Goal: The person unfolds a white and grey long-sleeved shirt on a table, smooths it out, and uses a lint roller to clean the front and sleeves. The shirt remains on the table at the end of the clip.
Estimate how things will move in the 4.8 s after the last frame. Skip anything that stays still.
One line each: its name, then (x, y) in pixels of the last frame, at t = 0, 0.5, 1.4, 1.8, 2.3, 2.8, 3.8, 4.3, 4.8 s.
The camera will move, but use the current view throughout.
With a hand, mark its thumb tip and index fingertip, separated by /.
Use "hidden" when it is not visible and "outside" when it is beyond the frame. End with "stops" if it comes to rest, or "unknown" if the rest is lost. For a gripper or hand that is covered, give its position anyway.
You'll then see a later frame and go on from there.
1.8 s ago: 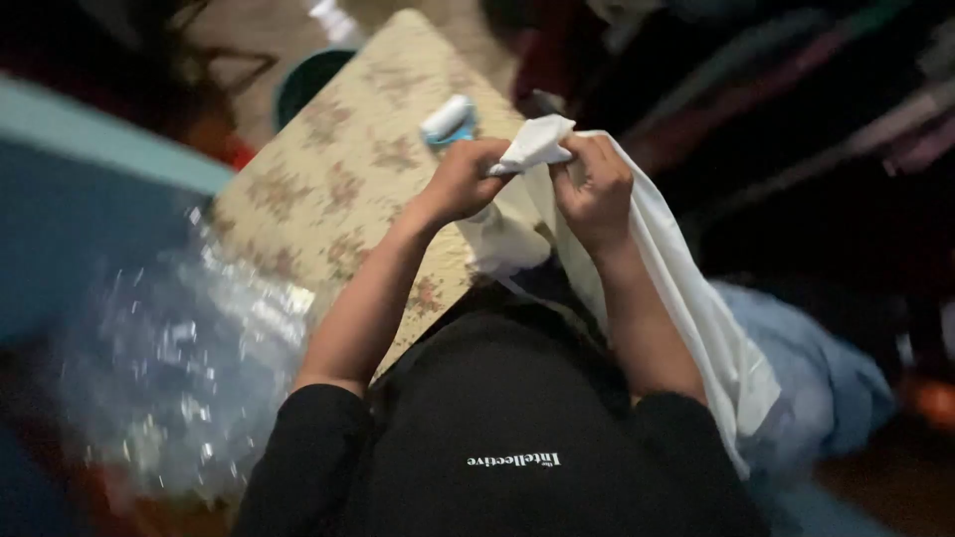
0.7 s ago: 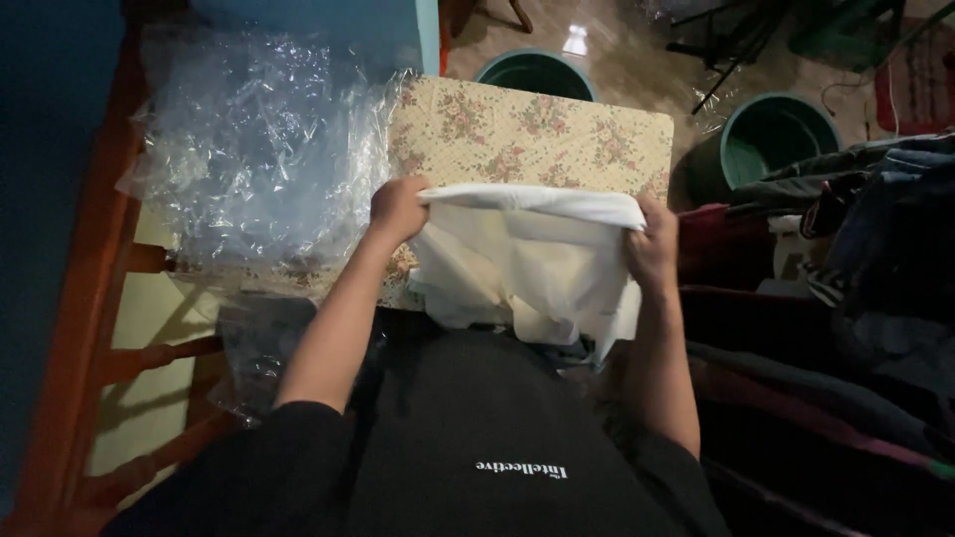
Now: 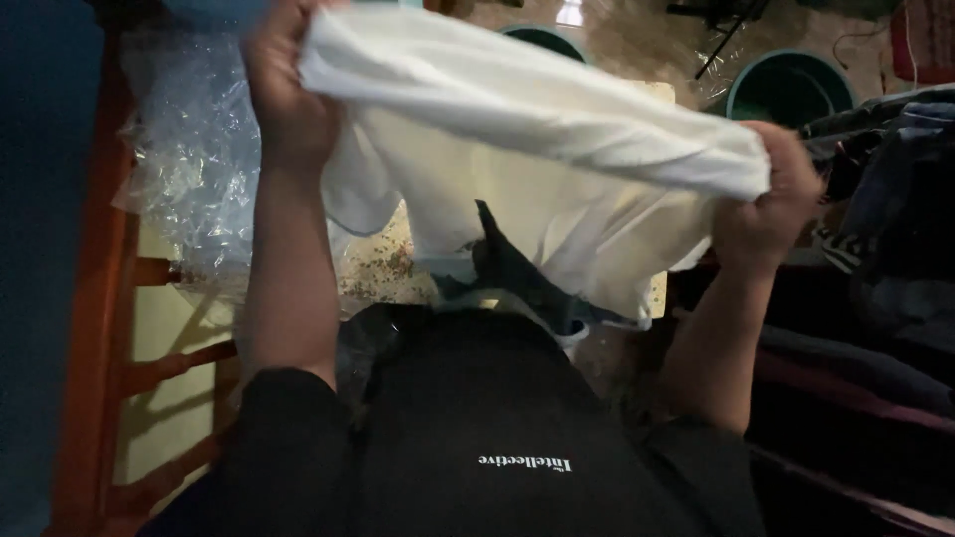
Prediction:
white and grey long-sleeved shirt: (530, 172) (501, 253) (509, 269) (502, 262) (501, 237) (483, 262) (494, 224) (512, 154) (475, 175)
left hand: (344, 38)/(351, 37) (433, 251)/(442, 238) (491, 251)/(498, 262) (478, 248)/(455, 208) (462, 227)/(477, 207) (491, 245)/(490, 245) (400, 111)/(399, 87) outside (425, 96)/(437, 58)
right hand: (733, 158)/(732, 130) (582, 305)/(565, 284) (530, 273)/(529, 228) (534, 233)/(537, 233) (560, 205)/(553, 209) (493, 271)/(493, 272) (625, 223)/(634, 230) (744, 137)/(733, 177) (539, 193)/(562, 136)

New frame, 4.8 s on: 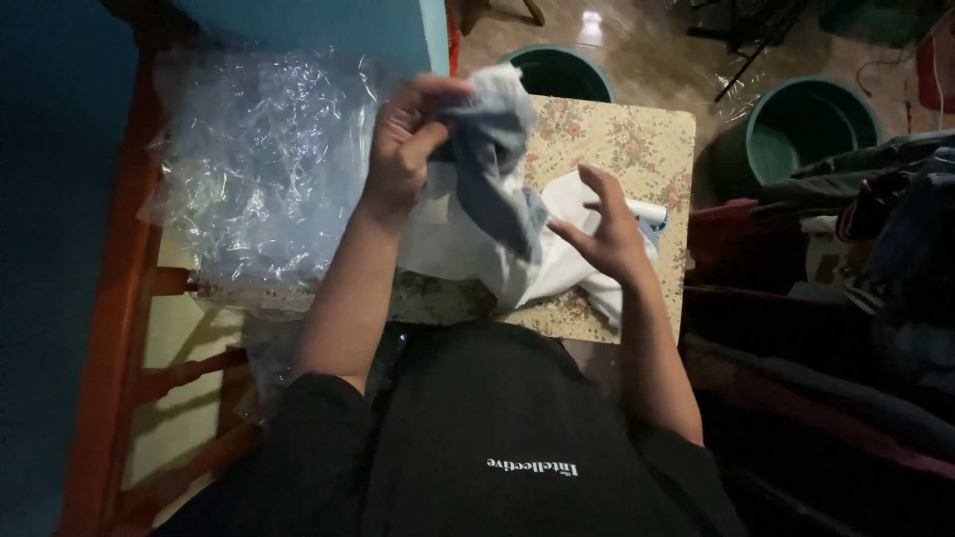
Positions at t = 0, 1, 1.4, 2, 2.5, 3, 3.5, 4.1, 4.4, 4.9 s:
white and grey long-sleeved shirt: (492, 209) (511, 188) (521, 207) (548, 159) (541, 163) (522, 147) (538, 220) (512, 162) stops
left hand: (446, 130)/(460, 96) (458, 127)/(456, 118) (506, 184)/(518, 171) (408, 104)/(429, 76) (401, 102)/(422, 72) (384, 34)/(368, 21) (398, 161)/(415, 141) (494, 234)/(479, 191) (469, 266)/(462, 241) (521, 244)/(499, 227)
right hand: (554, 223)/(579, 167) (570, 175)/(591, 198) (530, 233)/(544, 155) (739, 105)/(761, 79) (758, 101)/(741, 93) (793, 120)/(783, 100) (722, 228)/(699, 211) (588, 195)/(614, 159) (611, 250)/(638, 232) (524, 236)/(527, 233)

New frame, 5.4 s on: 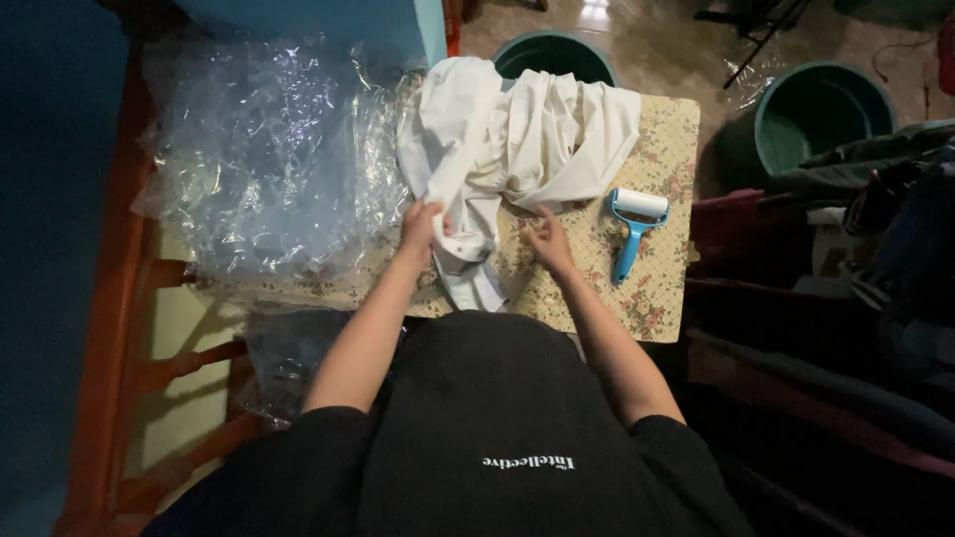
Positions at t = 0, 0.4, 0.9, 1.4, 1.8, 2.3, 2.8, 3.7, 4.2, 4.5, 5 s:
white and grey long-sleeved shirt: (504, 152) (502, 150) (509, 156) (513, 155) (511, 155) (511, 155) (513, 149) (521, 164) (532, 170) stops
left hand: (440, 205)/(441, 198) (477, 235)/(452, 217) (446, 236)/(437, 230) (455, 243)/(439, 228) (464, 255)/(453, 253) (440, 201)/(432, 206) (463, 238)/(434, 219) (412, 183)/(395, 187) (417, 192)/(402, 189) (492, 255)/(488, 229) (428, 196)/(419, 192)
right hand: (523, 227)/(538, 207) (542, 177)/(545, 180) (682, 139)/(705, 113) (654, 213)/(688, 192) (603, 260)/(638, 238) (559, 219)/(597, 169) (612, 150)/(615, 153) (618, 196)/(612, 200) (595, 240)/(599, 234) (584, 265)/(582, 255) (622, 267)/(619, 254)

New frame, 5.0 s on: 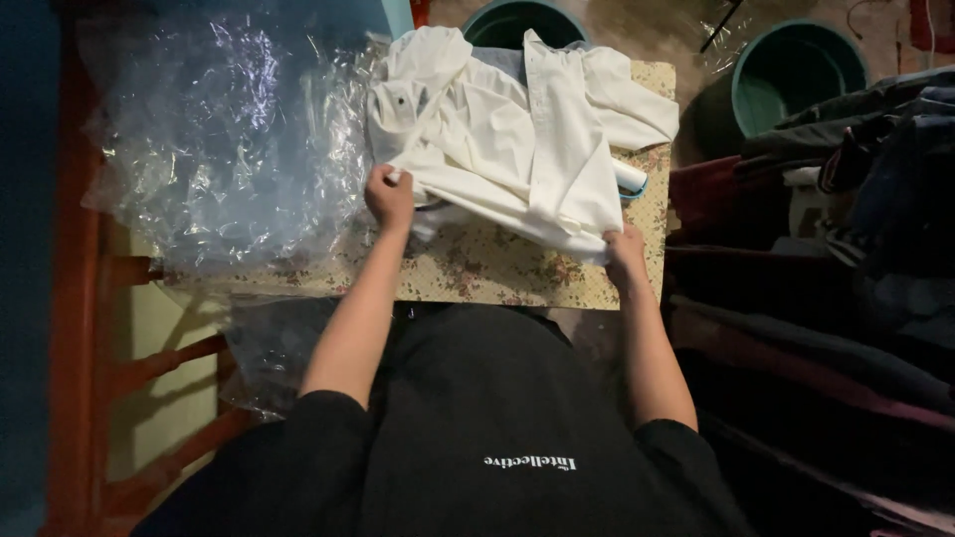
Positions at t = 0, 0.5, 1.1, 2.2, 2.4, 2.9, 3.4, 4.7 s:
white and grey long-sleeved shirt: (510, 146) (493, 167) (494, 165) (498, 167) (496, 161) (506, 159) (498, 163) (497, 162)
blue lint roller: (630, 183) (630, 183) (630, 183) (630, 183) (630, 183) (630, 183) (600, 188) (294, 132)
left hand: (404, 175)/(394, 172) (413, 245)/(400, 214) (414, 224)/(410, 221) (394, 180)/(391, 181) (387, 138)/(383, 146) (491, 225)/(492, 222) (442, 236)/(437, 240) (315, 163)/(303, 158)
right hand: (604, 238)/(600, 225) (574, 269)/(587, 235) (532, 244)/(534, 240) (546, 225)/(542, 230) (566, 221)/(567, 222) (528, 221)/(516, 207) (577, 221)/(611, 211) (549, 215)/(576, 186)

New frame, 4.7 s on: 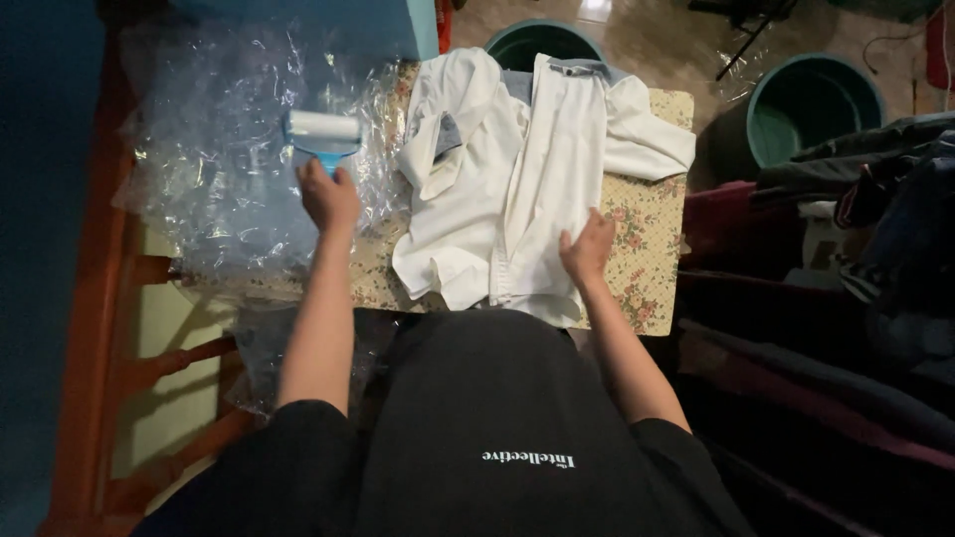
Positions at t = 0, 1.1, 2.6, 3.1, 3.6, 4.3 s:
white and grey long-sleeved shirt: (515, 179) (519, 183) (516, 186) (512, 186) (511, 184) (510, 198)
blue lint roller: (324, 143) (317, 196) stops
left hand: (339, 173)/(327, 167) (386, 275)/(383, 268) (430, 252)/(411, 230) (421, 261)/(401, 241) (418, 254)/(411, 248) (411, 292)/(393, 272)
right hand: (564, 233)/(592, 206) (624, 253)/(637, 240) (557, 260)/(576, 233) (596, 271)/(603, 267) (585, 262)/(600, 264) (594, 299)/(608, 298)

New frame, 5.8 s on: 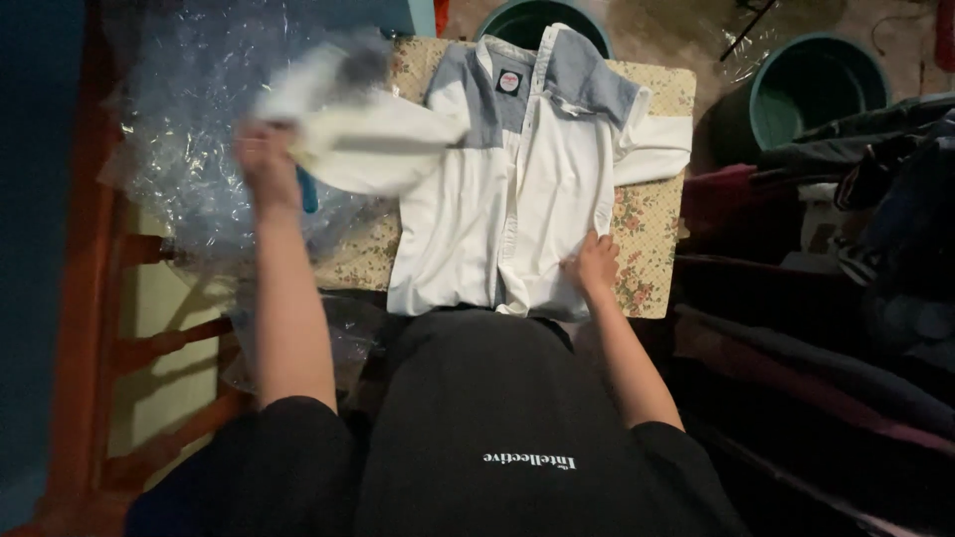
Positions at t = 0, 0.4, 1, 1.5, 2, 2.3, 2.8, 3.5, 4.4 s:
left hand: (282, 120)/(270, 112) (219, 124)/(213, 122) (429, 248)/(423, 240) (436, 255)/(431, 238) (486, 278)/(474, 261) (479, 262)/(474, 256) (494, 261)/(474, 249) (484, 241)/(465, 221) (509, 163)/(495, 154)
right hand: (570, 259)/(589, 239) (579, 255)/(591, 239) (538, 247)/(548, 217) (506, 243)/(512, 223) (524, 237)/(528, 224) (529, 243)/(545, 212) (524, 248)/(529, 216) (523, 250)/(526, 228) (528, 229)/(528, 226)

